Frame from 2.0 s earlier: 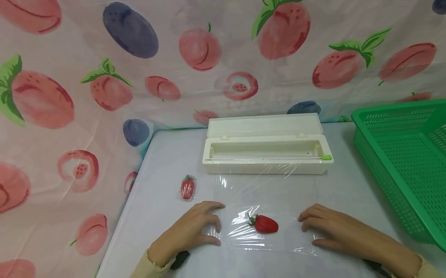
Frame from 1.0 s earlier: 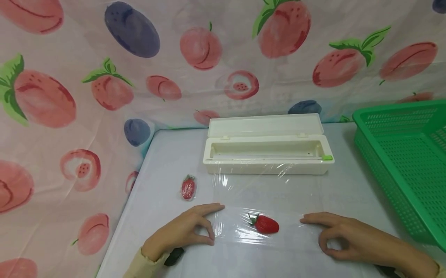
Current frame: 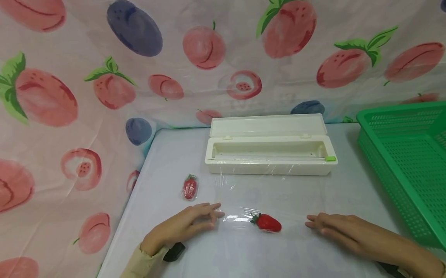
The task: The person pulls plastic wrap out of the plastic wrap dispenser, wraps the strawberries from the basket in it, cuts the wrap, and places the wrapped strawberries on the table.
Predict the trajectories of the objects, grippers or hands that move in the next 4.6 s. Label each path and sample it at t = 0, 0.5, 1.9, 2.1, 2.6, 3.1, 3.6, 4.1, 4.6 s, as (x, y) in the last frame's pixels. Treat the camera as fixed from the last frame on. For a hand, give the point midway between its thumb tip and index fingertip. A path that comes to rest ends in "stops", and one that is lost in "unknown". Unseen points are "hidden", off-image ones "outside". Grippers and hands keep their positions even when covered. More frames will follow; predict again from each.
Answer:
red strawberry with green leaves: (268, 222) (266, 211) (266, 207) (266, 206) (266, 203) (266, 202) (266, 200) (266, 198) (267, 196)
clear plastic wrap sheet: (267, 211) (267, 203) (267, 199) (267, 198) (267, 196) (266, 195) (267, 194) stops
left hand: (215, 226) (215, 210) (219, 197) (219, 197) (219, 197) (219, 196) (221, 199) stops
right hand: (313, 228) (320, 214) (316, 202) (316, 202) (315, 198) (312, 199) (310, 203) (312, 209) (315, 203)

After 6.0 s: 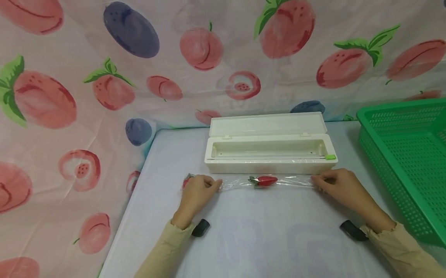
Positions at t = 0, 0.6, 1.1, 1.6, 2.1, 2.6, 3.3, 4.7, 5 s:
clear plastic wrap sheet: (267, 180) (266, 180) (267, 182) (267, 182) (268, 183) (268, 183) (256, 181) stops
left hand: (221, 186) (222, 180) (221, 184) (221, 184) (221, 185) (218, 180) (229, 167) (323, 163) (330, 158)
right hand: (315, 183) (313, 180) (315, 181) (313, 183) (318, 185) (320, 178) (327, 155) stops

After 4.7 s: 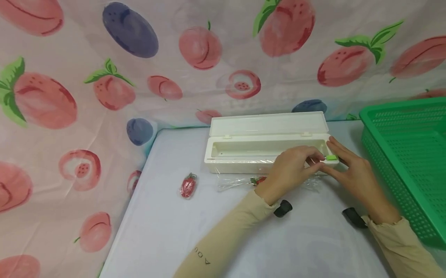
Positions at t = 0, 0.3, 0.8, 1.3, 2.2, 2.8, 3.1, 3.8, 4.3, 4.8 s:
green slide cutter: (332, 157) (332, 156) (332, 156) (329, 156) hidden hidden hidden (210, 156) stops
left hand: (324, 163) (331, 158) (337, 157) (333, 157) (300, 160) (270, 160) (254, 159) (214, 158) (213, 156) (244, 169)

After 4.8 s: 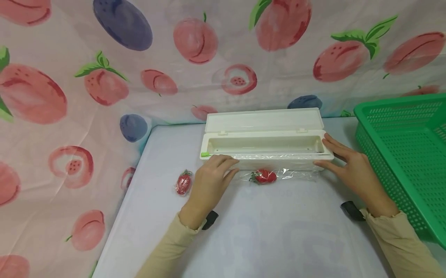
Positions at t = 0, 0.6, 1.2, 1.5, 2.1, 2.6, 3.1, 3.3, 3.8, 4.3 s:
red strawberry with green leaves: (265, 176) (267, 176) (268, 175) (268, 175) (269, 183) (270, 190) (270, 192) (270, 191) (268, 193) (267, 197)
clear plastic wrap sheet: (268, 175) (274, 174) (275, 174) (275, 175) (274, 180) (273, 185) (271, 185) (270, 186) (269, 188) (267, 193)
left hand: (240, 166) (264, 179) (263, 175) (263, 175) (267, 186) (267, 188) (269, 190) (269, 189) (267, 190) (266, 197)
right hand: (319, 152) (319, 152) (319, 152) (319, 152) (321, 153) (322, 149) (281, 189) (276, 194) (273, 195) (272, 199)

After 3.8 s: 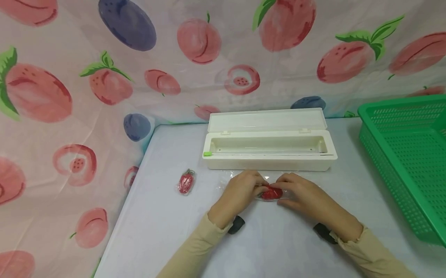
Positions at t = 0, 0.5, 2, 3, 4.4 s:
red strawberry with green leaves: (270, 193) (269, 197) (268, 194) (269, 184) (267, 159)
clear plastic wrap sheet: (271, 188) (269, 193) (268, 193) (264, 183) (263, 154)
left hand: (269, 190) (268, 197) (265, 189) (246, 165) (264, 159)
right hand: (275, 195) (274, 199) (274, 191) (272, 185) (269, 166)

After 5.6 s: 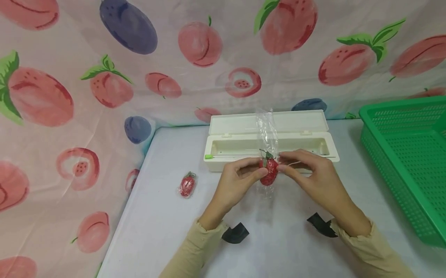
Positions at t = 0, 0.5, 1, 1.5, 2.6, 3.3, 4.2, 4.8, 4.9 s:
red strawberry with green leaves: (268, 171) (276, 183) (278, 184) (274, 173) (268, 168) (269, 169) (264, 166) stops
clear plastic wrap sheet: (268, 164) (276, 174) (278, 179) (274, 174) (268, 170) (268, 171) (264, 170) stops
left hand: (267, 167) (274, 177) (275, 179) (272, 171) (262, 159) (266, 167) (263, 164) stops
right hand: (278, 163) (280, 159) (281, 165) (278, 170) (270, 170) (269, 173) (264, 184) (269, 179) (268, 178)

